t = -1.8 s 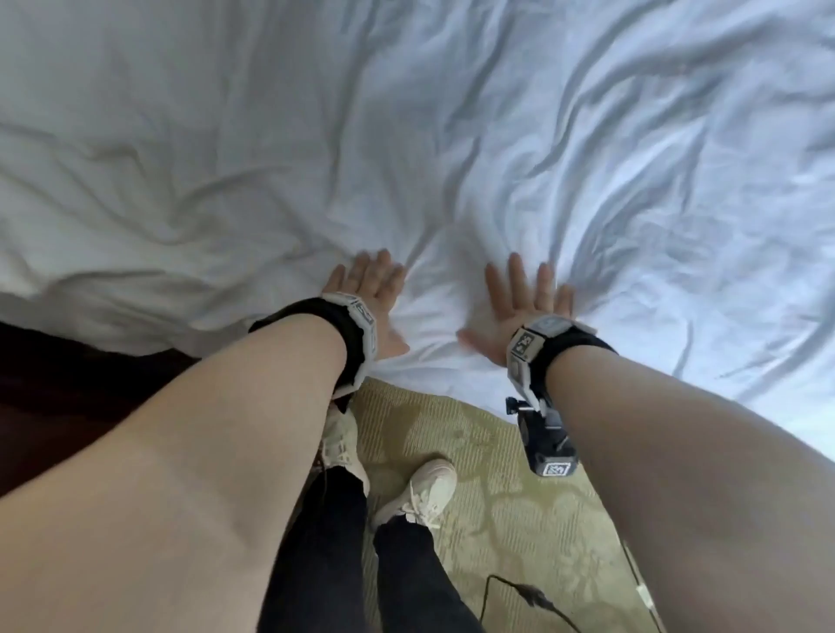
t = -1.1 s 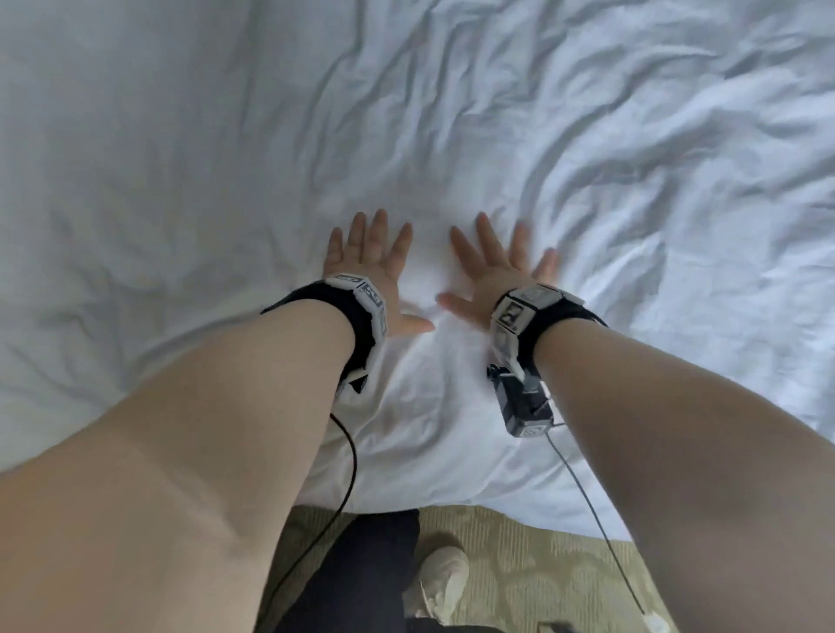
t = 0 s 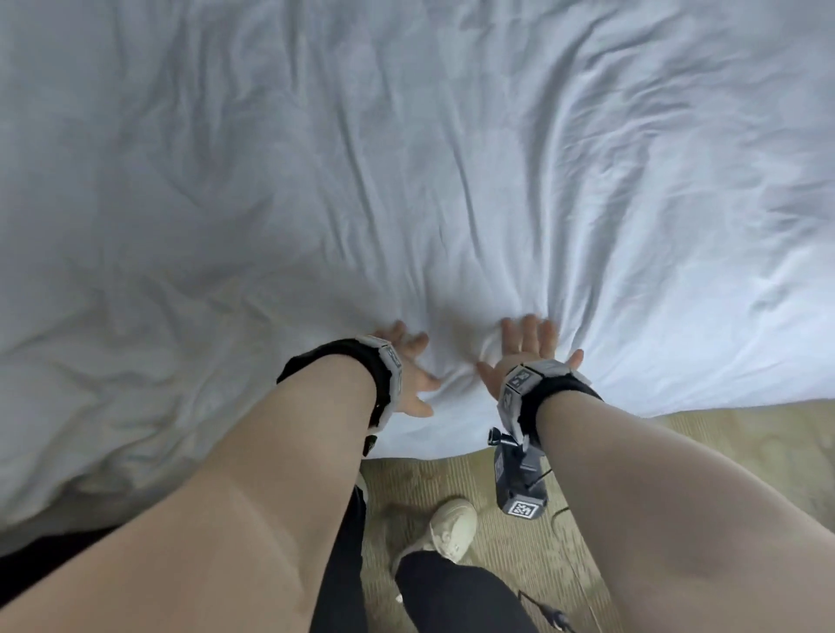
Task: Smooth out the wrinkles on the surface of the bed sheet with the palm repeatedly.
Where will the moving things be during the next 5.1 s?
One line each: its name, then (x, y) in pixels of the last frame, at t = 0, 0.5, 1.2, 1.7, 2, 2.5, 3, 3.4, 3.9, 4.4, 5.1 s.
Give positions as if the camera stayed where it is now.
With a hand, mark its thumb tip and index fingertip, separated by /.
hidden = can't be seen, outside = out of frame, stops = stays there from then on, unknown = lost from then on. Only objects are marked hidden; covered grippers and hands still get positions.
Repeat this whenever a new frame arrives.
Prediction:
white bed sheet: (417, 215) (160, 29) (173, 52) (163, 45) (184, 47) (218, 104) (258, 170) (154, 168) (25, 237) outside (12, 248)
left hand: (430, 406)/(435, 372) (111, 89)/outside (220, 129)/(163, 82) (194, 118)/(141, 61) (222, 159)/(184, 104) (271, 218)/(219, 164) (313, 313)/(243, 279) (278, 366)/(262, 342) (44, 334)/outside (5, 360)/outside (55, 465)/(37, 464)
right hand: (475, 357)/(507, 318) (259, 88)/outside (222, 72)/(266, 44) (225, 91)/(251, 57) (243, 131)/(272, 87) (272, 192)/(294, 129) (358, 297)/(346, 226) (192, 257)/(154, 212) (30, 234)/outside (28, 316)/(7, 246) (117, 406)/(145, 379)

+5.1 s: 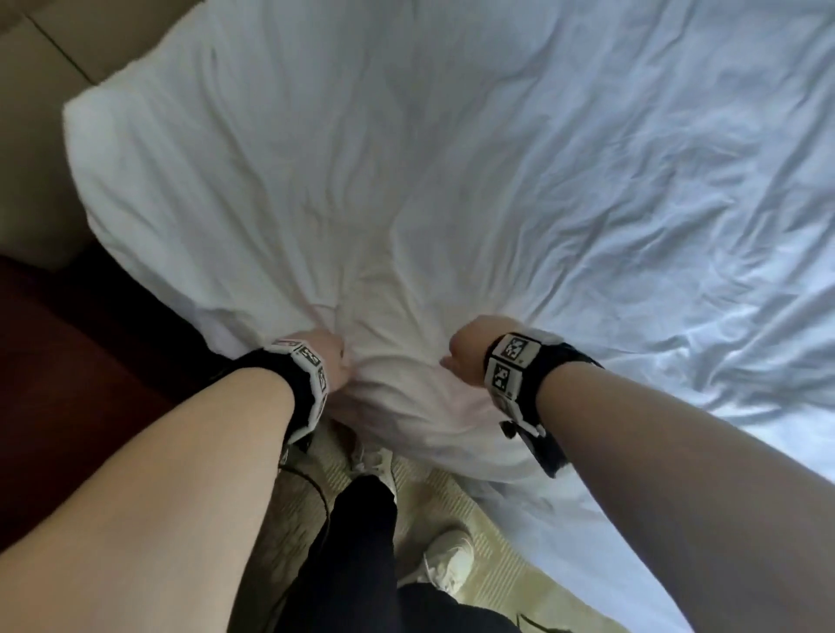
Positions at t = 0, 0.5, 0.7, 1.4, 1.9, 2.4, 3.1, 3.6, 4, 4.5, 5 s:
white bed sheet: (476, 202) (388, 198) (370, 182) (312, 122) (314, 112) (445, 152) (690, 296) (782, 356) (790, 239) (759, 224) (802, 286)
left hand: (362, 361)/(337, 341) (300, 303)/(256, 227) (244, 275)/(196, 196) (85, 192)/(76, 185) (141, 212)/(118, 192) (385, 175)/(370, 128) (598, 439)/(608, 363) (715, 526)/(675, 472) (735, 313)/(741, 240) (713, 322)/(720, 243) (773, 379)/(752, 291)
right hand: (436, 361)/(448, 347) (297, 295)/(303, 238) (245, 236)/(257, 240) (161, 119)/(178, 130) (143, 174)/(140, 167) (396, 261)/(423, 212) (649, 462)/(649, 402) (753, 511)/(755, 468) (823, 309)/outside (765, 297)/(802, 278) (781, 355)/(822, 319)

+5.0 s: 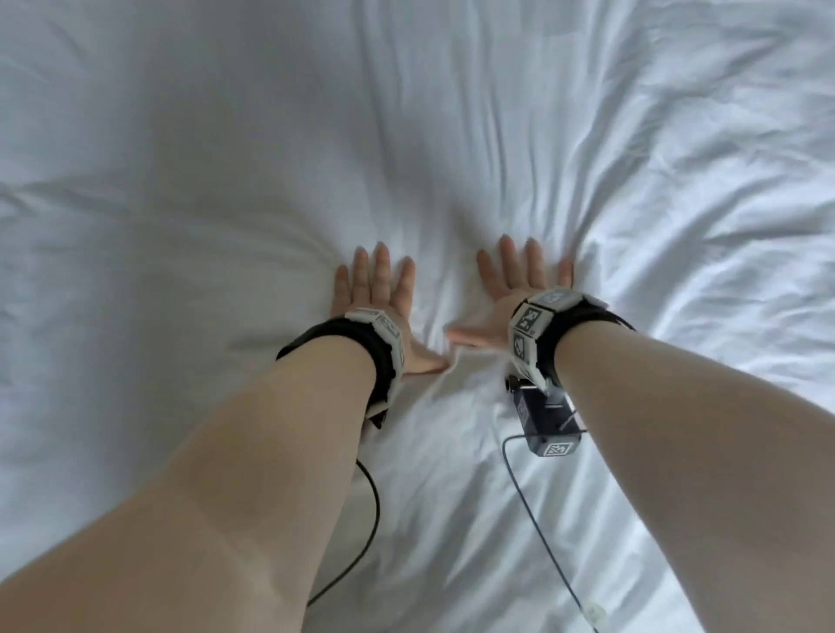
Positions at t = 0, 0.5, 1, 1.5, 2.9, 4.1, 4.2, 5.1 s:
white bed sheet: (424, 248) (495, 403) (529, 433) (393, 379) (463, 182) (673, 377) (676, 393) (516, 377)
left hand: (451, 363)/(406, 260) (503, 556)/(446, 447) (520, 583)/(484, 535) (405, 563)/(324, 472) (485, 264)/(437, 171) (684, 546)/(646, 452) (698, 572)/(667, 474) (529, 586)/(463, 481)
right hand: (445, 333)/(487, 253) (526, 548)/(542, 440) (602, 569)/(593, 506) (386, 539)/(363, 446) (492, 216)/(510, 158) (700, 514)/(693, 408) (719, 551)/(700, 443) (522, 582)/(475, 489)

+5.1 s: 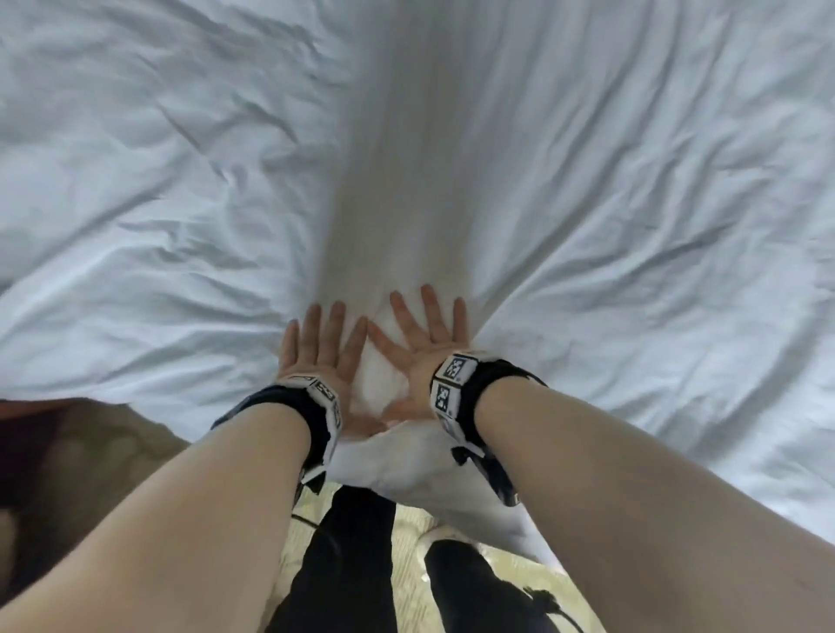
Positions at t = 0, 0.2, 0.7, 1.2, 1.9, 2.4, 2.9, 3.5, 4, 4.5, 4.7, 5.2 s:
white bed sheet: (424, 215) (412, 196) (532, 219) (630, 304) (742, 336) (772, 282) (773, 264) outside outside outside (801, 157) (795, 217)
left hand: (391, 420)/(357, 312) (356, 374)/(341, 257) (536, 353)/(547, 269) (618, 479)/(626, 403) (706, 523)/(725, 419) (756, 417)/(753, 320) (766, 384)/(770, 290) outside outside outside (801, 267)/(769, 180) outside
right hand: (384, 412)/(369, 326) (429, 322)/(413, 251) (572, 348)/(603, 287) (659, 435)/(691, 386) (725, 501)/(777, 438) (808, 386)/outside (814, 374)/outside outside outside outside (813, 238)/(822, 192) outside

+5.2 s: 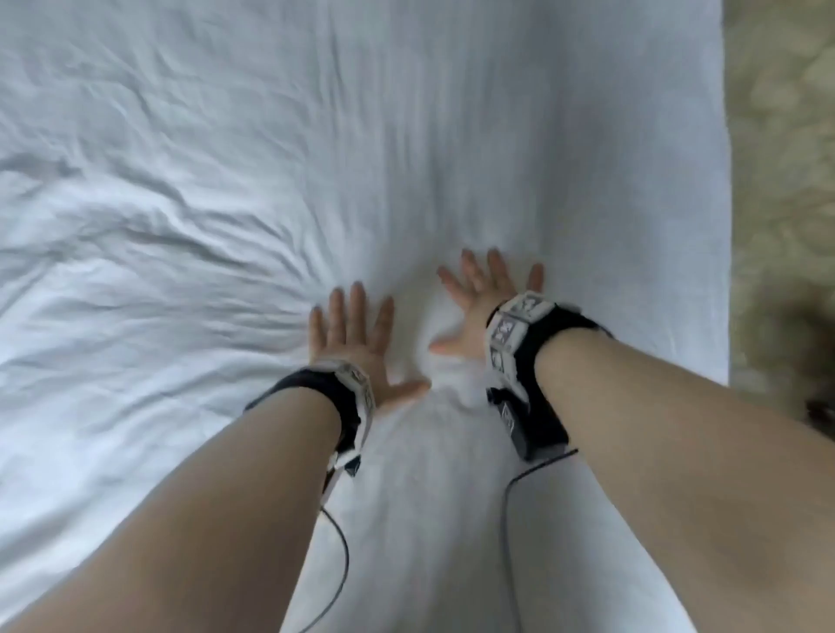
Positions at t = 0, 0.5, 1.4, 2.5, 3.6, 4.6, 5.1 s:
white bed sheet: (365, 248) (413, 348) (136, 162) (136, 162) (136, 162) (213, 309) (324, 265)
left hand: (430, 379)/(388, 292) (578, 538)/(525, 435) outside unknown
right hand: (428, 335)/(450, 258) (593, 526)/(601, 425) outside/(740, 604) unknown

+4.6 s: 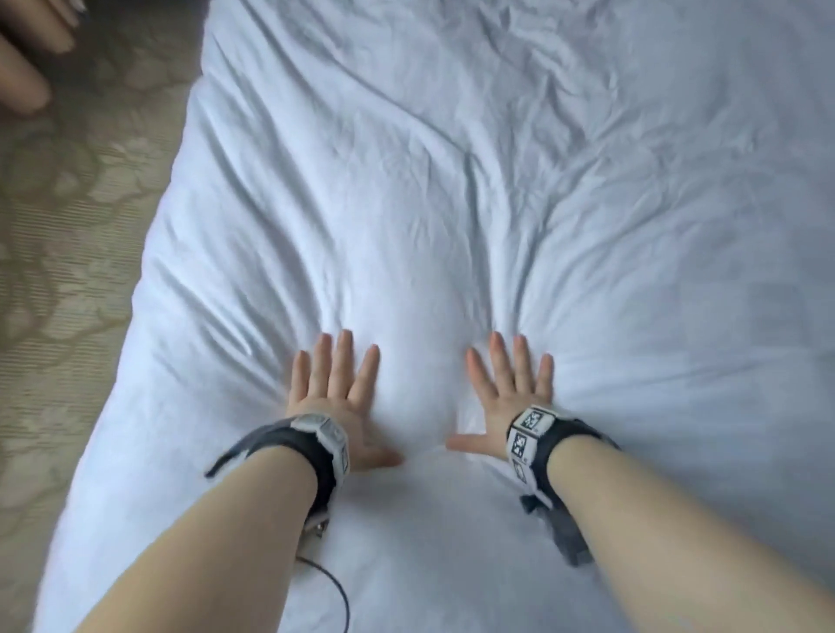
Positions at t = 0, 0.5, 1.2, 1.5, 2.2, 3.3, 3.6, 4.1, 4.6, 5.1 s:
white bed sheet: (470, 274) (528, 372) (586, 541) (597, 544) (795, 311) (671, 418) (666, 442) (719, 285) stops
left hand: (404, 451)/(371, 339) (518, 553)/(460, 442) outside outside (723, 451)/(680, 342) outside/(743, 528) outside/(732, 627) outside outside outside
right hand: (443, 444)/(470, 344) (538, 531)/(541, 426) outside/(572, 616) outside (789, 416)/(809, 315) outside/(791, 533) outside/(813, 619) outside outside outside

